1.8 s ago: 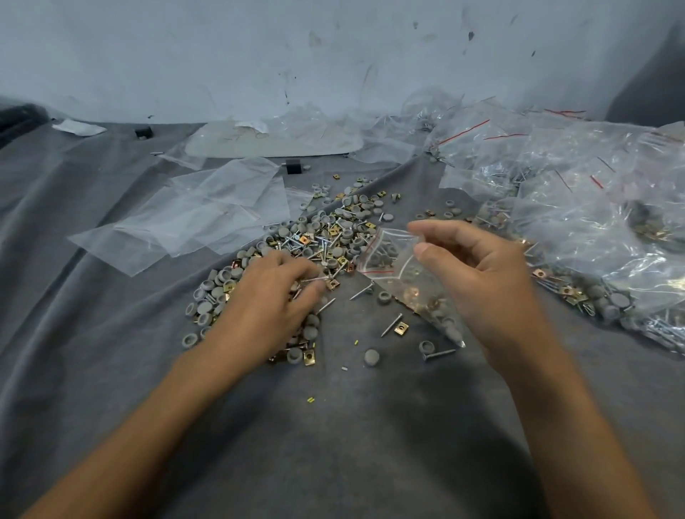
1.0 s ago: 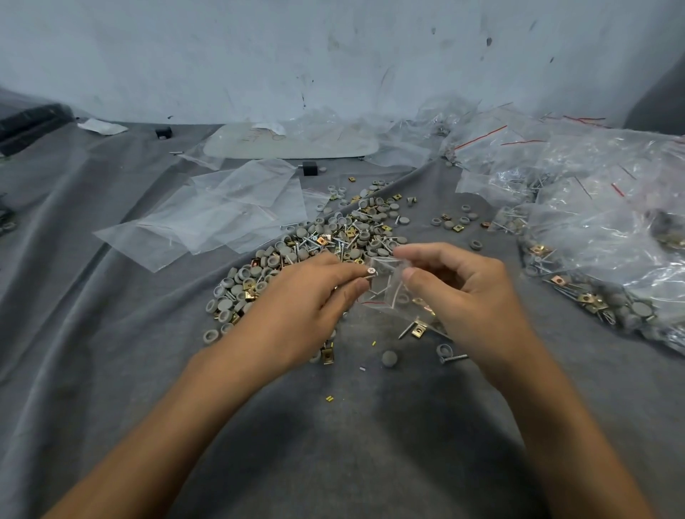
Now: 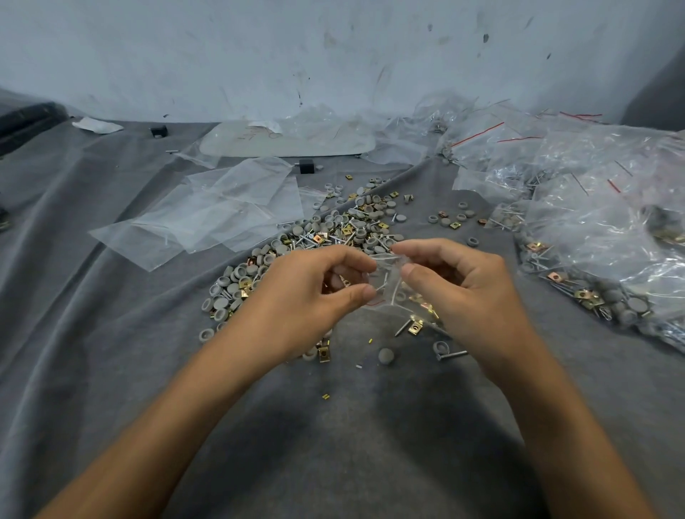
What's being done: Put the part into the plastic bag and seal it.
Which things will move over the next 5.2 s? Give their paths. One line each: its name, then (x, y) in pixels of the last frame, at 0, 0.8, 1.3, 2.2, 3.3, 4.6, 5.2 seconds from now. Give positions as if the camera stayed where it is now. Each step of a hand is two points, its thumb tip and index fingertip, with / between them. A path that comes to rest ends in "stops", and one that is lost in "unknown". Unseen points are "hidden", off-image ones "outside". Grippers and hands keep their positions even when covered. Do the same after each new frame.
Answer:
clear zip bag with red strip: (401, 291) (430, 277) (424, 284) (420, 292) (431, 278) (435, 287) (430, 277)
silver screw: hidden (345, 304) (356, 297) (383, 278) hidden hidden hidden
silver screw: (376, 291) (376, 291) (376, 291) hidden (377, 290) (408, 264) hidden
left hand: (375, 293)/(381, 270) (347, 296)/(341, 290) (332, 262)/(331, 274) (381, 251)/(383, 258) (381, 301)/(379, 296) (405, 253)/(411, 237) (407, 237)/(415, 223)
right hand: (404, 266)/(392, 246) (446, 238)/(442, 218) (433, 248)/(427, 227) (418, 258)/(410, 238) (445, 240)/(440, 222) (435, 247)/(430, 230) (468, 225)/(446, 203)

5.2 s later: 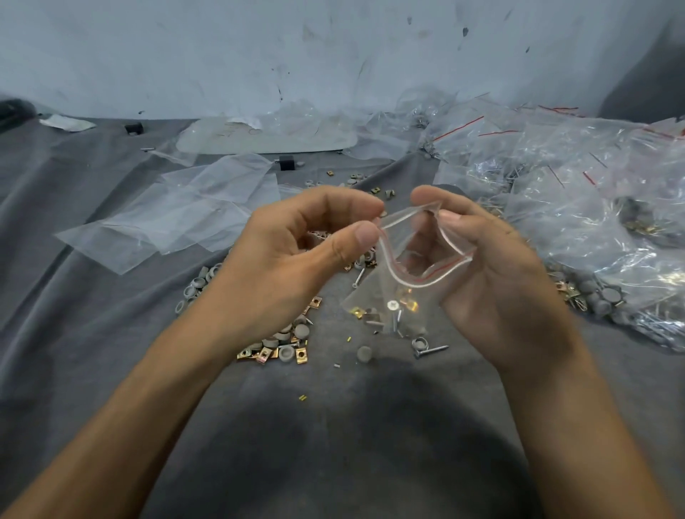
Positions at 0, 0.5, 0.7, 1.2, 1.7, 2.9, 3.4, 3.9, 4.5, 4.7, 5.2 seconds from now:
clear zip bag with red strip: (401, 273) (398, 280) (399, 282) (365, 298) (363, 305) (350, 266) (502, 242) (577, 240) stops
left hand: (374, 233)/(383, 218) (377, 258)/(386, 242) (377, 245)/(381, 239) (346, 235)/(347, 237) (354, 242)/(360, 243) (302, 205)/(301, 204) unknown
right hand: (438, 219)/(414, 197) (429, 223)/(406, 202) (431, 215)/(399, 200) (358, 251)/(354, 221) (368, 246)/(378, 253) (425, 224)/(427, 232) (592, 194)/(594, 200) (560, 242)/(564, 234) (408, 256)/(399, 252) (373, 274)/(364, 273) (361, 273)/(351, 271)

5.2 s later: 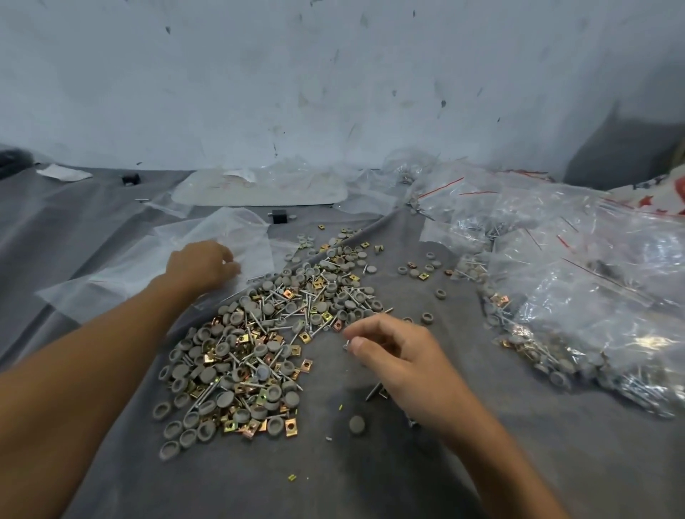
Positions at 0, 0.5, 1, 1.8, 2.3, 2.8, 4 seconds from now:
clear zip bag with red strip: (219, 244) (265, 251) (294, 311) (309, 312) (325, 291) (319, 288) (355, 364)
left hand: (238, 262)/(231, 261) (243, 241)/(246, 258) (241, 296)/(239, 323) (264, 337)/(257, 305) (239, 329)/(247, 340) (256, 341)/(247, 336) (223, 436)/(211, 397)
right hand: (353, 339)/(342, 337) (351, 331)/(338, 324) (365, 315)/(367, 314) (386, 305)/(382, 323) (412, 287)/(371, 294) (414, 287)/(398, 296) (327, 404)/(344, 384)

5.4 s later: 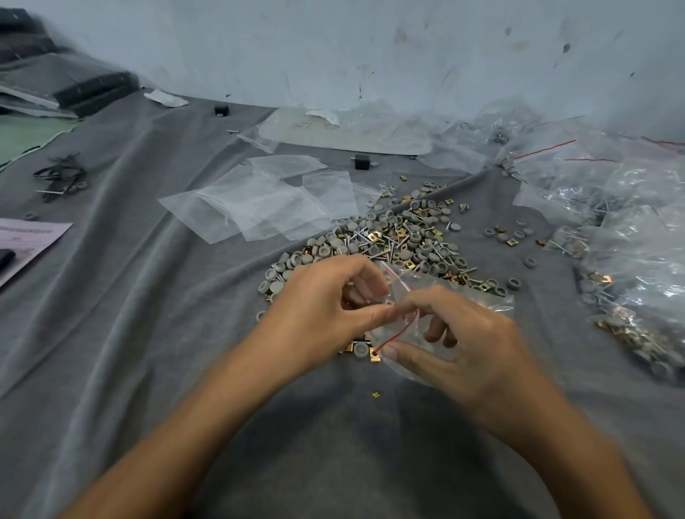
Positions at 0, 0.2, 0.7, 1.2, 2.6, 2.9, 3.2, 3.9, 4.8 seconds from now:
clear zip bag with red strip: (433, 316) (427, 314) (425, 313) (418, 316) (419, 325) (421, 324) (422, 322) (422, 318) (427, 317)
small gray plastic caps: hidden hidden (280, 326) (290, 325) (305, 311) (375, 309) hidden hidden hidden
left hand: (399, 315)/(385, 297) (364, 268)/(362, 264) (303, 352)/(293, 316) (296, 330)/(305, 317) (311, 324)/(312, 311) (381, 313)/(378, 299) (366, 311)/(391, 292) (345, 341)/(331, 333) (387, 298)/(392, 256)
right hand: (384, 355)/(394, 313) (396, 346)/(404, 306) (401, 340)/(405, 321) (397, 345)/(399, 325) (390, 352)/(387, 322) (386, 354)/(386, 321) (390, 351)/(391, 321) (397, 348)/(396, 322) (397, 349)/(397, 323)

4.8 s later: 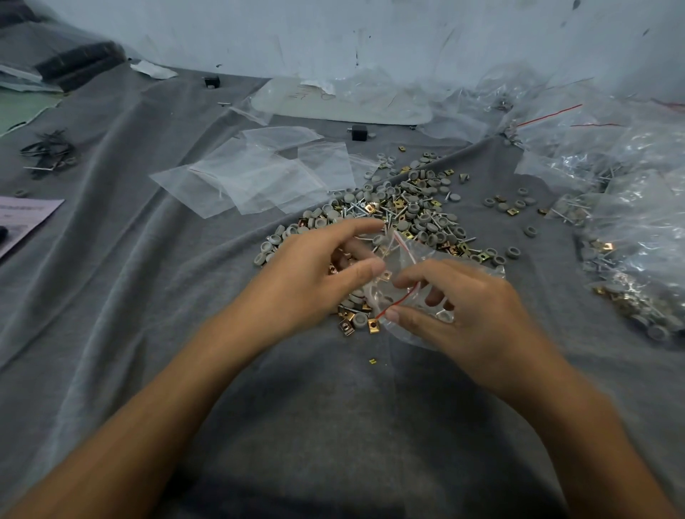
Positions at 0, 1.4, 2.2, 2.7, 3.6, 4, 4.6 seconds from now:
brass square clips: hidden (322, 291) (321, 263) (360, 251) (388, 275) (386, 276) hidden
left hand: (383, 265)/(388, 223) (318, 285)/(319, 288) (322, 264)/(330, 260) (356, 257)/(364, 232) (382, 280)/(399, 257) (382, 281)/(398, 258) (347, 323)/(327, 315)
right hand: (392, 315)/(393, 291) (398, 315)/(395, 291) (403, 315)/(395, 290) (396, 316)/(395, 292) (396, 317)/(398, 295) (395, 318)/(399, 294) (409, 310)/(410, 292)

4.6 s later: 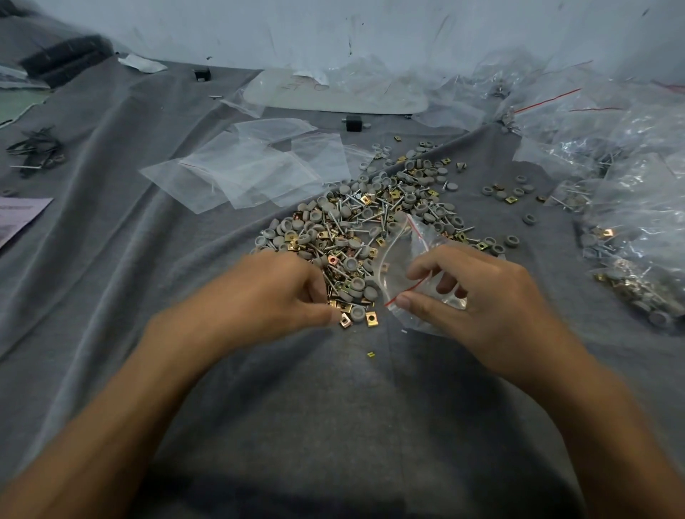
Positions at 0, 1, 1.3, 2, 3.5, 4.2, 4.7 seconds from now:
clear zip bag with red strip: (426, 273) (422, 273) (419, 276) (424, 274) (436, 250) (498, 265) (501, 264)
brass square clip: (344, 320) (346, 313) (360, 272) hidden hidden hidden hidden
left hand: (344, 317)/(323, 308) (341, 316)/(349, 310) (358, 280)/(359, 272) (354, 275)/(353, 269) (337, 229)/(347, 219) (350, 276)/(354, 272) (350, 276)/(350, 252)
right hand: (406, 302)/(406, 283) (405, 306)/(404, 286) (393, 310)/(398, 291) (399, 308)/(404, 292) (431, 299)/(435, 243) (545, 199)/(565, 246) (541, 217)/(560, 246)

